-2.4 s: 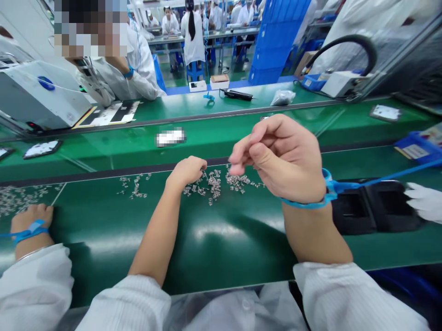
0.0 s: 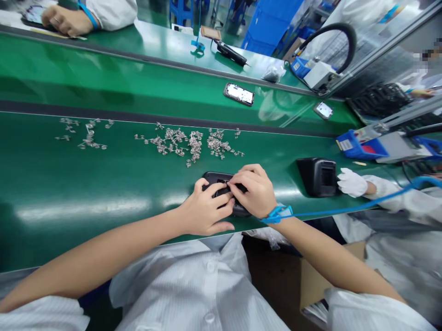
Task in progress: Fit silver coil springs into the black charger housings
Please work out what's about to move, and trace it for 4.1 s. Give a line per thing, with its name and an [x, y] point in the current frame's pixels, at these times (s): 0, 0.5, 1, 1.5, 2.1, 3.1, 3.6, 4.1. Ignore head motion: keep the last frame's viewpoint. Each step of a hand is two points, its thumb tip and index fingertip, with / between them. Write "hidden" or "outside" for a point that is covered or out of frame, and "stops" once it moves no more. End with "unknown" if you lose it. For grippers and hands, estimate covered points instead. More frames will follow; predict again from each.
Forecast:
black charger housing: [224, 191] [224, 191] [225, 192] [175, 209] [95, 198] stops
black charger housing: [319, 177] [319, 177] [319, 177] [319, 177] [311, 175] [237, 199] [233, 201] [234, 203]
left hand: [234, 226]/[232, 205] [234, 221]/[232, 203] [233, 218]/[232, 203] [184, 238]/[182, 208] [189, 221]/[192, 217] [239, 249]/[237, 213] [239, 243]/[230, 216] [244, 238]/[229, 220]
right hand: [232, 181]/[230, 185] [232, 183]/[231, 187] [230, 184]/[230, 190] [243, 155]/[244, 152] [310, 155]/[310, 160] [245, 185]/[235, 186] [239, 192]/[232, 194] [239, 193]/[233, 195]

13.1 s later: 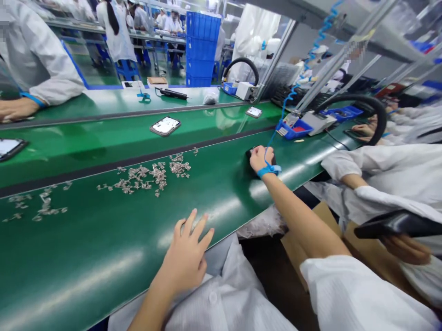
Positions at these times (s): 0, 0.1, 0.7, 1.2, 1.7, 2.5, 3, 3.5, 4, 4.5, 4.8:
black charger housing: [256, 162] [244, 174] [200, 220] [202, 218] [201, 216] [149, 241] [52, 263] stops
black charger housing: hidden hidden hidden hidden hidden hidden hidden [268, 147] [268, 147] [252, 148] [233, 160]
left hand: [204, 252]/[215, 229] [207, 255]/[215, 228] [227, 265]/[213, 223] [227, 255]/[214, 225] [233, 252]/[217, 223] [161, 277]/[154, 250] [142, 250]/[129, 233] [161, 241]/[158, 225] [157, 237]/[157, 222] [159, 239]/[157, 224] [161, 239]/[157, 224]
right hand: [253, 152]/[252, 153] [236, 158]/[236, 161] [201, 202]/[200, 204] [205, 203]/[208, 208] [207, 203]/[204, 208] [193, 173]/[191, 171] [190, 175]/[185, 176] [192, 175]/[183, 179] [199, 177]/[191, 178] [253, 146]/[253, 148] [227, 165]/[228, 166]

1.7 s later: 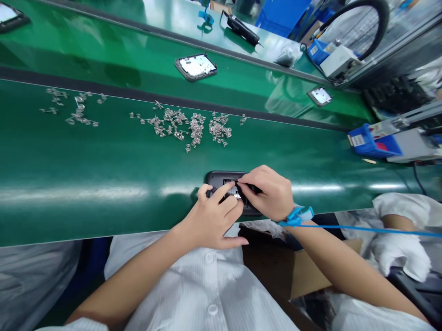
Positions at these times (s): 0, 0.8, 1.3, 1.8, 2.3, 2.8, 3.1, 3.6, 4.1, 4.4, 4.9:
black charger housing: [231, 192] [168, 190] [74, 168] stops
black charger housing: hidden hidden hidden [396, 150] [396, 150] [332, 142] [316, 147] [169, 182] [165, 185] [170, 183] [167, 182]
left hand: [249, 241]/[240, 206] [170, 227]/[173, 202] [158, 195]/[152, 173] [177, 195]/[178, 178] [175, 190]/[179, 176] [176, 192]/[178, 177] [178, 193]/[179, 177] [199, 236]/[201, 196] stops
right hand: [242, 181]/[236, 185] [234, 142]/[232, 137] [229, 142]/[222, 140] [230, 143]/[217, 143] [235, 148]/[227, 146] [320, 140]/[317, 142] [278, 149]/[277, 151] [207, 174]/[205, 179] [192, 169]/[192, 175] [192, 168]/[192, 174] [192, 170]/[189, 179]

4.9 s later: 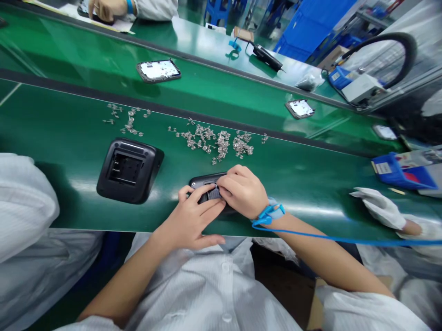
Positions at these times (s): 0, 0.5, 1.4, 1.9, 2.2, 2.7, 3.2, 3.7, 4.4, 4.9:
black charger housing: [213, 192] [213, 195] [210, 206] [178, 186] [180, 182] stops
tangled bunch of silver coil springs: hidden hidden hidden hidden hidden [232, 173] [229, 175] [227, 174] [230, 177] [228, 188]
left hand: [227, 242]/[227, 203] [228, 241]/[226, 205] [224, 245]/[218, 210] [197, 211]/[187, 184] [224, 214]/[218, 195] [235, 207]/[235, 186] [235, 206]/[234, 181] [234, 205]/[234, 181] [234, 203]/[227, 180] [224, 195]/[227, 189]
right hand: [223, 182]/[219, 189] [220, 187]/[220, 196] [229, 163]/[227, 164] [213, 153]/[213, 149] [215, 151]/[216, 153] [238, 167]/[237, 169] [239, 175]/[239, 175] [235, 172]/[230, 171] [238, 173]/[234, 173] [232, 185]/[227, 178]

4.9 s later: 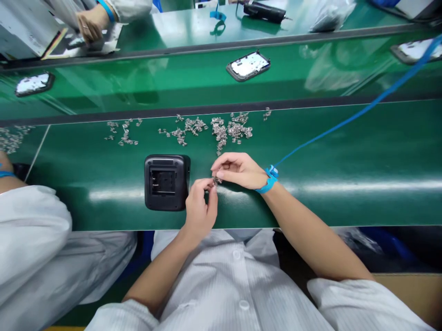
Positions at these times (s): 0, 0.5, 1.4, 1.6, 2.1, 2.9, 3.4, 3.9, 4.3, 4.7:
tangled bunch of silver coil springs: [215, 180] [214, 179] [220, 176] [217, 174] [216, 176] [218, 183] [215, 168] [223, 159] [219, 153] [218, 156]
left hand: [213, 188]/[215, 181] [206, 182]/[205, 181] [217, 181]/[215, 180] [216, 179]/[214, 183] [212, 180]/[212, 181] [214, 180]/[212, 178] [221, 173]/[211, 155] [221, 157]/[226, 147] [223, 155]/[219, 152] [225, 159]/[221, 156]
right hand: [215, 177]/[213, 169] [219, 178]/[214, 169] [220, 174]/[224, 170] [219, 177]/[224, 171] [218, 172]/[218, 174] [225, 176]/[217, 177] [225, 164]/[217, 164] [221, 160]/[222, 157] [226, 151]/[222, 148] [226, 152]/[228, 153]

